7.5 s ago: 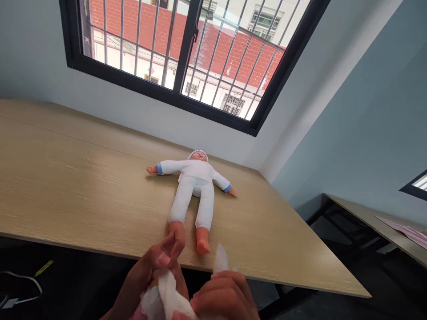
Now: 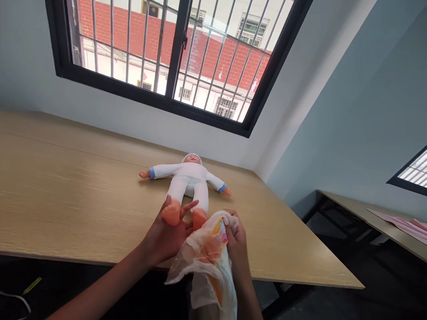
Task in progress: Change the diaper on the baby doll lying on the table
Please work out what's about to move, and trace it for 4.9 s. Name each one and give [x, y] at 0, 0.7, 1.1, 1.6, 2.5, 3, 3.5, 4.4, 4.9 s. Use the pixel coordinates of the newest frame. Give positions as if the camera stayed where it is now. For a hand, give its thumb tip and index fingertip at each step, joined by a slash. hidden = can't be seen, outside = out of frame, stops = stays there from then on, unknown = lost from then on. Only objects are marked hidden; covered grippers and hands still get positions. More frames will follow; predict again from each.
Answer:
baby doll in white outfit: [189, 180] [189, 165] [192, 164] [192, 163] [189, 183] stops
white printed diaper: [209, 262] [241, 220] [225, 218] [186, 202] [193, 211] [188, 217] [188, 217] [186, 220] [193, 195]
left hand: [175, 196]/[198, 203] [185, 130]/[203, 145] [192, 127]/[208, 141] [196, 127]/[213, 141] [174, 204]/[196, 211] [160, 250]/[195, 254] [183, 215]/[184, 207] [158, 209]/[168, 212] [177, 191]/[181, 194]
right hand: [224, 218]/[222, 220] [246, 243]/[233, 229] [224, 254]/[204, 229] [190, 232]/[172, 216] [180, 242]/[171, 232] [217, 228]/[211, 224] [207, 197]/[207, 200] [208, 221]/[196, 204] [200, 202]/[197, 197]

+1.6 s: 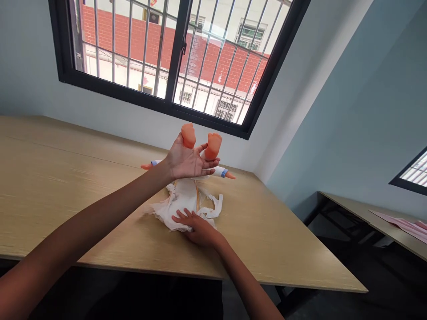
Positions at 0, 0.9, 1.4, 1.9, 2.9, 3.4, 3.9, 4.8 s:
baby doll in white outfit: [191, 165] [188, 185] stops
white printed diaper: [185, 204] [192, 214] [187, 219] [187, 219] [185, 222] [192, 197] [192, 181] [190, 183]
left hand: [194, 130]/[212, 144] [173, 207]/[195, 214] [159, 253]/[193, 257] [182, 218]/[184, 209] [158, 212]/[167, 215] [176, 194]/[181, 197] [179, 170]/[176, 181] [169, 168]/[168, 173]
right hand: [189, 234]/[171, 219] [179, 245]/[170, 235] [217, 230]/[211, 226] [207, 200]/[207, 203] [207, 224]/[195, 206] [199, 205]/[197, 199] unknown

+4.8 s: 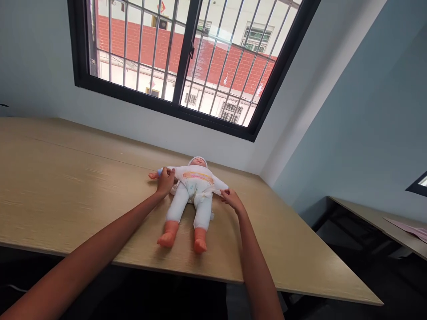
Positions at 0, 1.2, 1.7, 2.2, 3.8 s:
left hand: [176, 169]/[175, 173] [213, 200]/[215, 196] [213, 199]/[214, 195] [213, 198]/[214, 195] [220, 192]/[219, 194]

